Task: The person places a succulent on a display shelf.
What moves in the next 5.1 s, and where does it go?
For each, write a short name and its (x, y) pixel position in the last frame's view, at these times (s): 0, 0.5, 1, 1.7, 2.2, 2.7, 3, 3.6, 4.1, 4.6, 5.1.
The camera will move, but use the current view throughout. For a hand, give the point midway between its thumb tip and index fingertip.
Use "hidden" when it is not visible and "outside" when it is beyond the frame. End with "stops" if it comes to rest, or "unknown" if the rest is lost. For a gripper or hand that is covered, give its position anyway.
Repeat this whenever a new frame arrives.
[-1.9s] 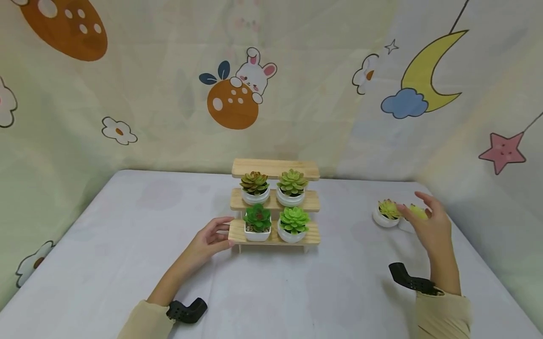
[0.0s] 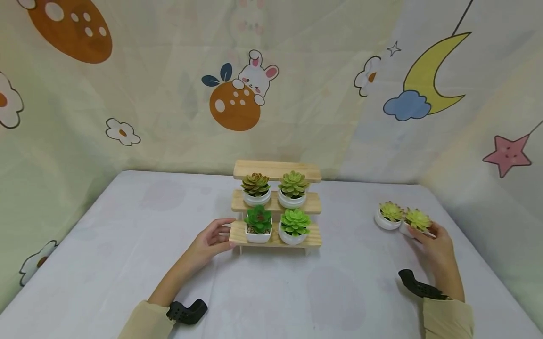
pale green succulent in square white pot: (417, 222) (416, 222) (419, 220) (425, 207) (414, 193) (370, 170) (332, 161) (276, 153) (265, 157) stops
right hand: (424, 223) (425, 225) (428, 223) (433, 210) (422, 194) (378, 171) (337, 161) (282, 153) (271, 155) stops

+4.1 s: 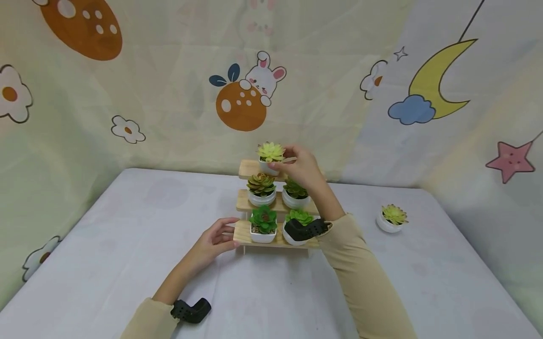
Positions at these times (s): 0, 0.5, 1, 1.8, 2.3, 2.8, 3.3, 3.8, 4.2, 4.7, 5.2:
pink-tipped succulent in round white pot: (391, 218) (391, 218) (391, 218) (391, 218) (391, 218) (391, 218) (396, 215) (395, 215) (395, 215) (396, 206) (385, 190)
right hand: (277, 155) (276, 155) (280, 154) (347, 178) (383, 192) (409, 203) (403, 218) (398, 223) (398, 223) (397, 216) (384, 200)

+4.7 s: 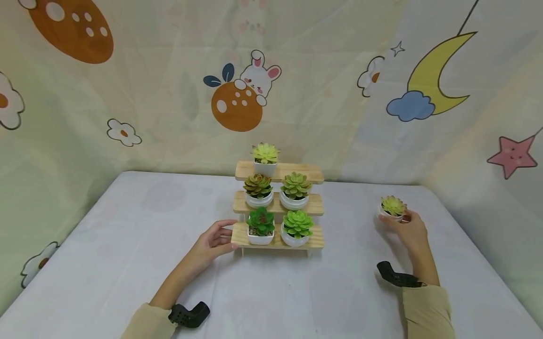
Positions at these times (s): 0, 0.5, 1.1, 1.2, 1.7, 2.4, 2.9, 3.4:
pink-tipped succulent in round white pot: (392, 209) (379, 195) (355, 167) (348, 164) (321, 160) (304, 158) stops
right hand: (397, 214) (384, 199) (360, 172) (352, 169) (325, 164) (308, 159) (304, 164) (305, 162)

